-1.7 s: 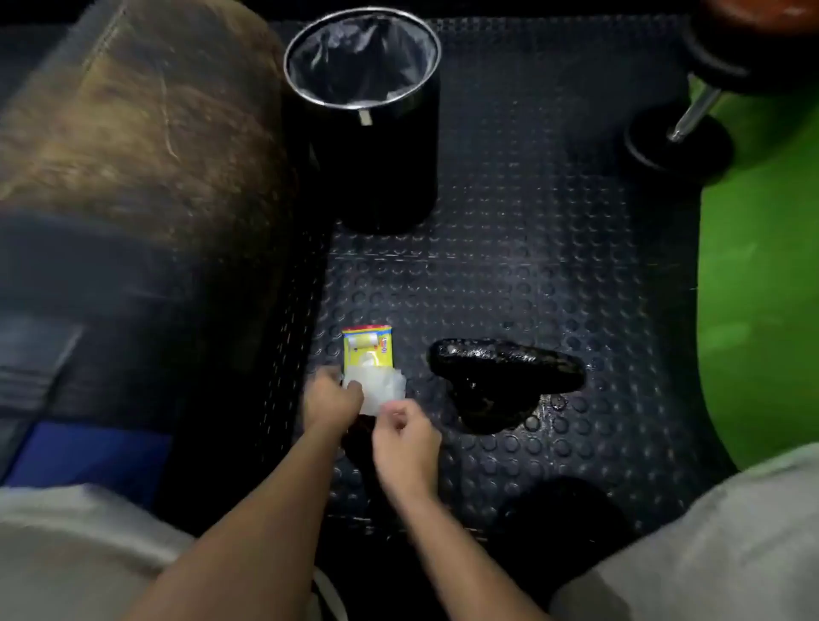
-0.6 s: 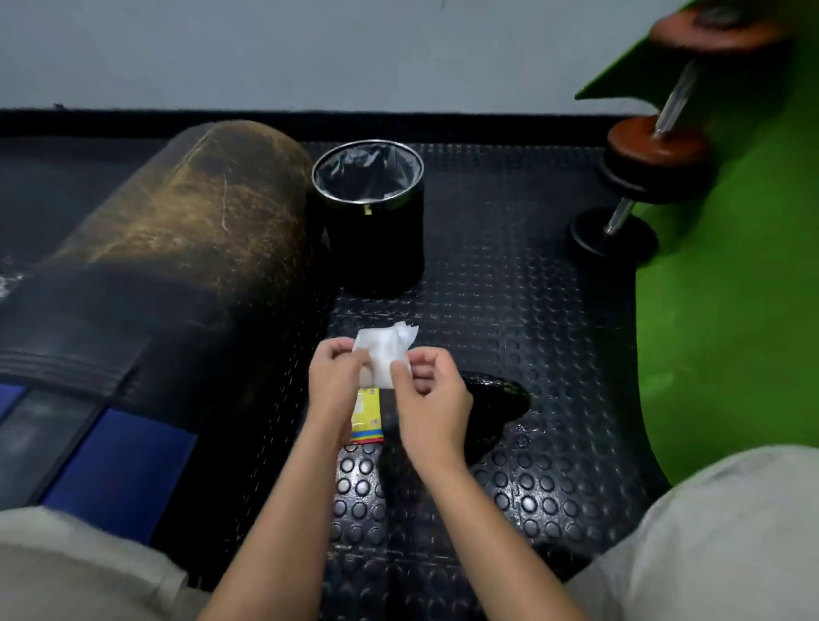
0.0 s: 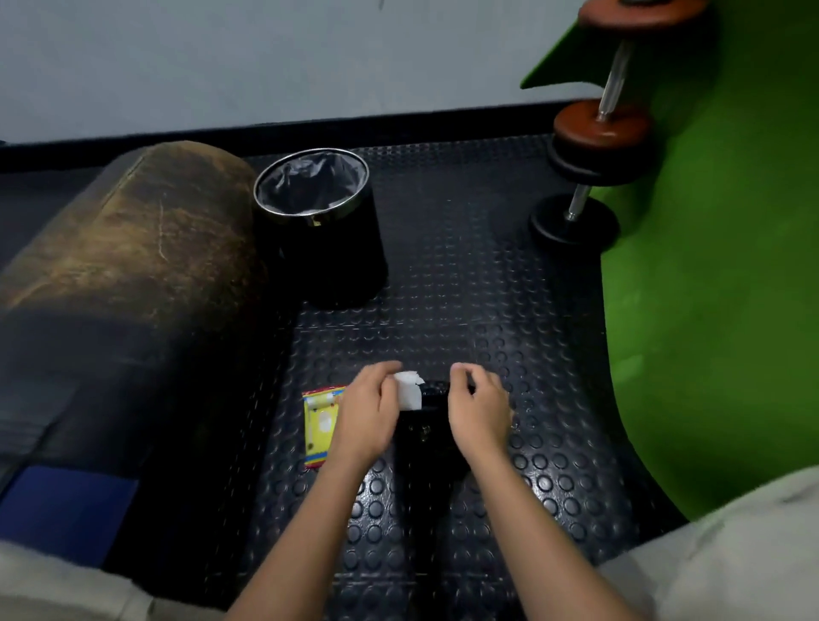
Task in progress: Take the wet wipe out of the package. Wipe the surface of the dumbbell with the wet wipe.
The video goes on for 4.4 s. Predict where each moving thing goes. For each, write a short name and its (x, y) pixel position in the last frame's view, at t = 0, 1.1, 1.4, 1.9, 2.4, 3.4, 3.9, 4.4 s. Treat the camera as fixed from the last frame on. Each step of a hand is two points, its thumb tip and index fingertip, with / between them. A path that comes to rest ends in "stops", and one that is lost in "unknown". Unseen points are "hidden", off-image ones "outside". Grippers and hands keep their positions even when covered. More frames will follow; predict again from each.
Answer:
white wet wipe: (406, 389) (387, 388) (377, 379) (402, 396) (367, 389) (372, 382) (389, 387) (392, 386)
left hand: (387, 375)/(403, 373) (370, 383)/(388, 397) (367, 388)/(380, 401) (387, 394)/(399, 392) (366, 387)/(387, 395) (368, 392)/(386, 399) (371, 386)/(389, 394) (372, 385)/(385, 408)
right hand: (458, 367)/(447, 372) (460, 371)/(461, 402) (460, 370)/(466, 404) (465, 374)/(470, 405) (456, 366)/(465, 399) (461, 370)/(467, 405) (457, 368)/(466, 397) (458, 365)/(466, 398)

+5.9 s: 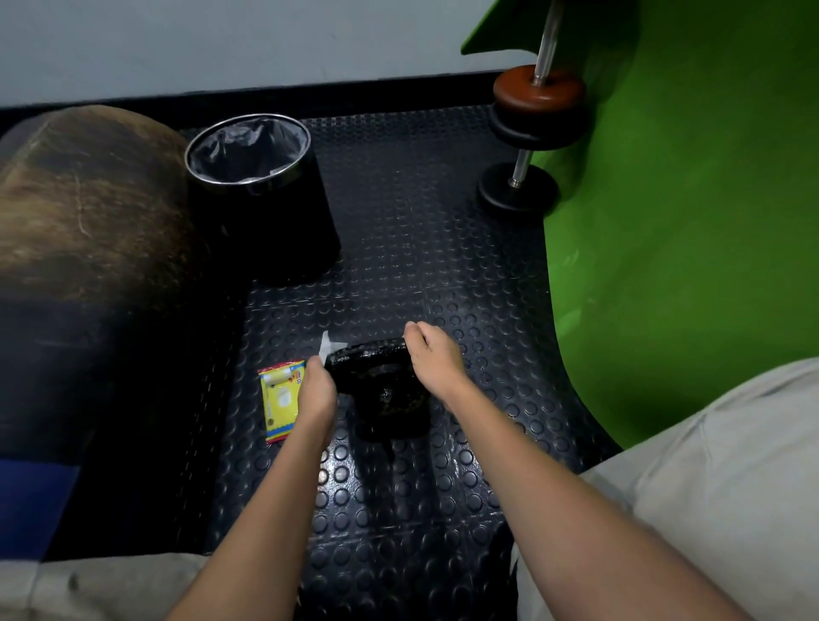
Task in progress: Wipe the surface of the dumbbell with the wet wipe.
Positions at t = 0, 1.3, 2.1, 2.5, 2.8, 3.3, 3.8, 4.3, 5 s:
white wet wipe: (329, 348) (378, 349) (354, 344) (359, 349) (326, 348) (367, 345) (327, 347) (360, 344) (328, 350)
left hand: (322, 356)/(348, 369) (358, 345)/(366, 359) (330, 345)/(343, 366) (339, 351)/(353, 355) (321, 355)/(347, 362) (347, 344)/(356, 360) (317, 358)/(342, 367) (337, 343)/(350, 366) (334, 361)/(346, 366)

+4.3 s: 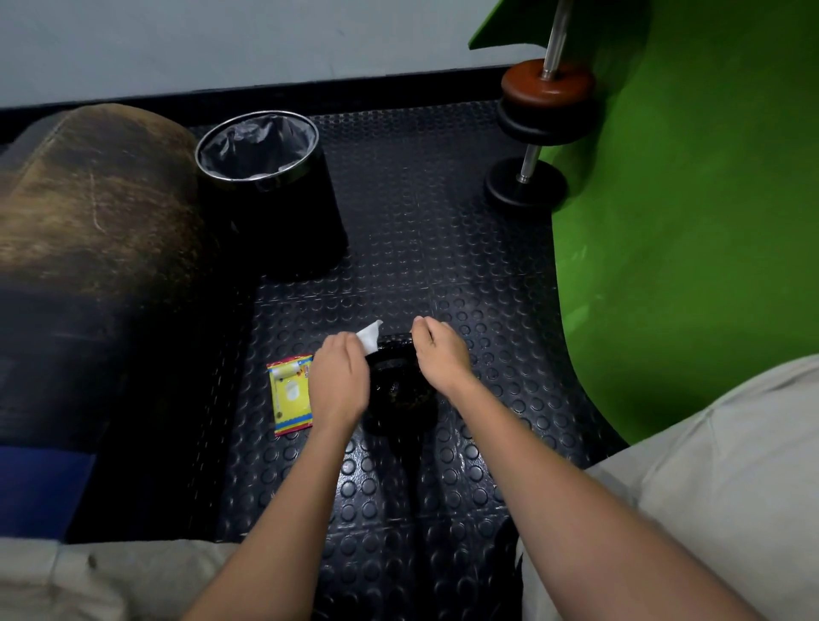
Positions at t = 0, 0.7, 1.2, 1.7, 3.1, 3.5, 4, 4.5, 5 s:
white wet wipe: (367, 338) (336, 343) (394, 337) (336, 341) (348, 341) (372, 350) (330, 344) (376, 341) (331, 344)
left hand: (345, 337)/(357, 359) (341, 355)/(353, 359) (371, 324)/(372, 351) (329, 354)/(353, 362) (333, 353)/(348, 367) (352, 348)/(352, 329) (330, 362)/(341, 364) (361, 331)/(366, 360) (345, 355)/(356, 355)

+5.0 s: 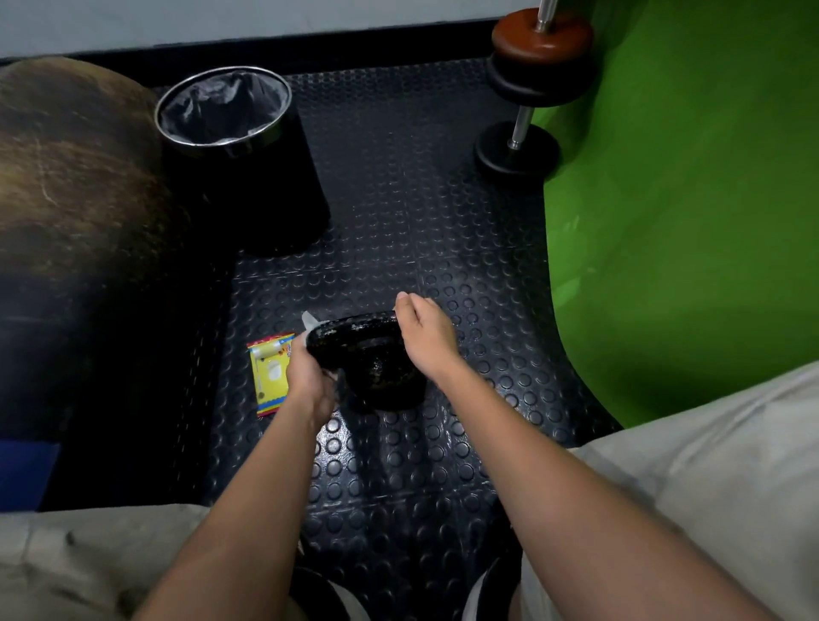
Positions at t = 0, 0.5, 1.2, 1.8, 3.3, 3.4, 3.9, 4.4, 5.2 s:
white wet wipe: (310, 323) (357, 316) (311, 325) (359, 321) (314, 325) (307, 327) (354, 313) (322, 320) (362, 316)
left hand: (325, 334)/(337, 334) (335, 310)/(339, 339) (311, 331)/(335, 332) (338, 318)/(351, 329) (303, 331)/(325, 330) (315, 336)/(332, 337) (332, 310)/(342, 335) (310, 329)/(326, 332) (341, 312)/(352, 335)

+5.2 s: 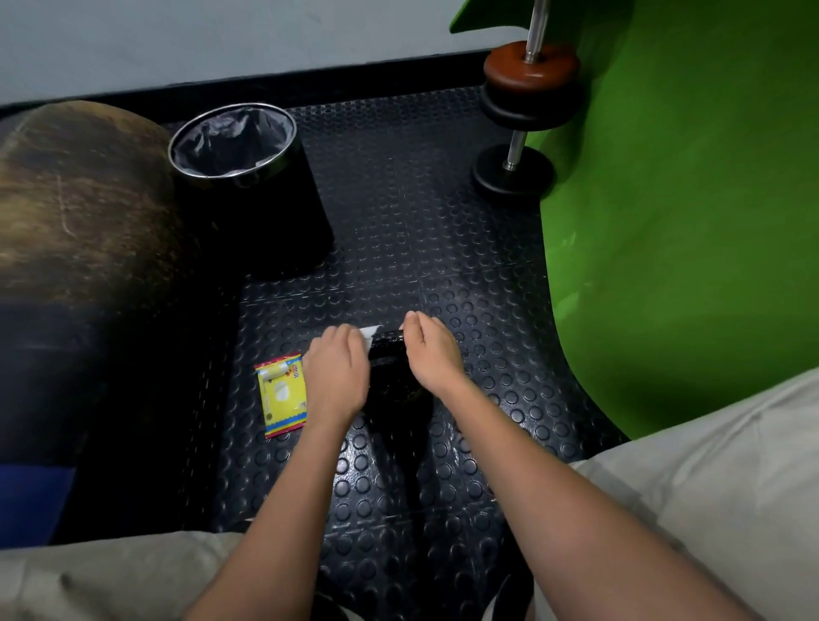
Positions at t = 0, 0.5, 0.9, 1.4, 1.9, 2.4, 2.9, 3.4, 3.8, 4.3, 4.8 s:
white wet wipe: (367, 335) (316, 342) (345, 333) (341, 344) (357, 335) (332, 340) (345, 337) (339, 343) (320, 349) (367, 343) (313, 355)
left hand: (347, 332)/(358, 354) (313, 358)/(335, 360) (324, 339)/(337, 358) (321, 344)/(340, 339) (335, 327)/(347, 352) (324, 344)/(338, 354) (326, 340)/(340, 359) (321, 348)/(340, 357) (319, 360)/(338, 361) (349, 345)/(356, 332) (322, 372)/(337, 358)

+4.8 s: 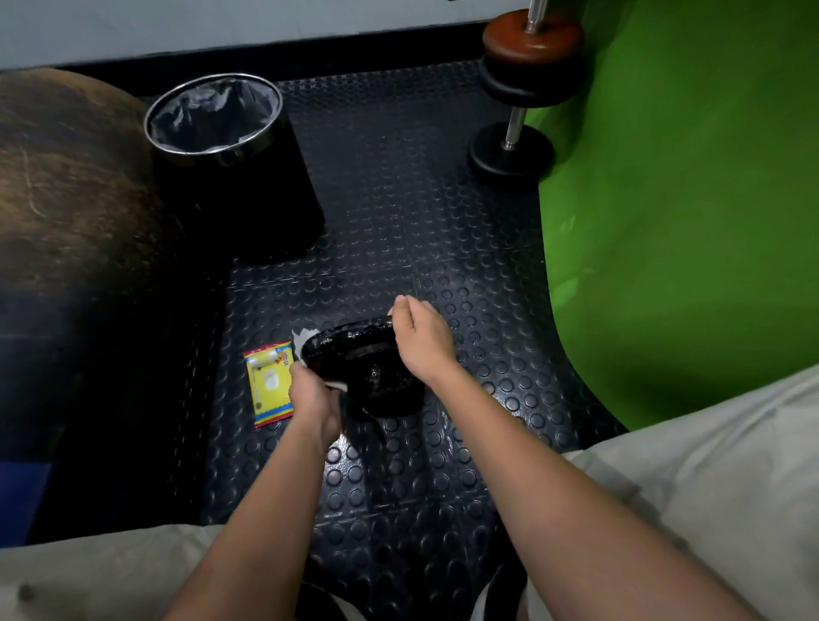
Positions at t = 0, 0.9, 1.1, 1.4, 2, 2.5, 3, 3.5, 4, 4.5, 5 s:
white wet wipe: (302, 343) (314, 338) (319, 331) (357, 335) (301, 346) (366, 335) (301, 345) (368, 329) (300, 344) (340, 332) (311, 334)
left hand: (311, 361)/(327, 346) (286, 327)/(316, 369) (299, 333)/(314, 348) (338, 330)/(347, 323) (303, 354)/(329, 353) (350, 329)/(354, 330) (308, 354)/(331, 346) (350, 326)/(356, 326) (299, 351)/(330, 343) (322, 332)/(335, 334) (297, 337)/(319, 340)

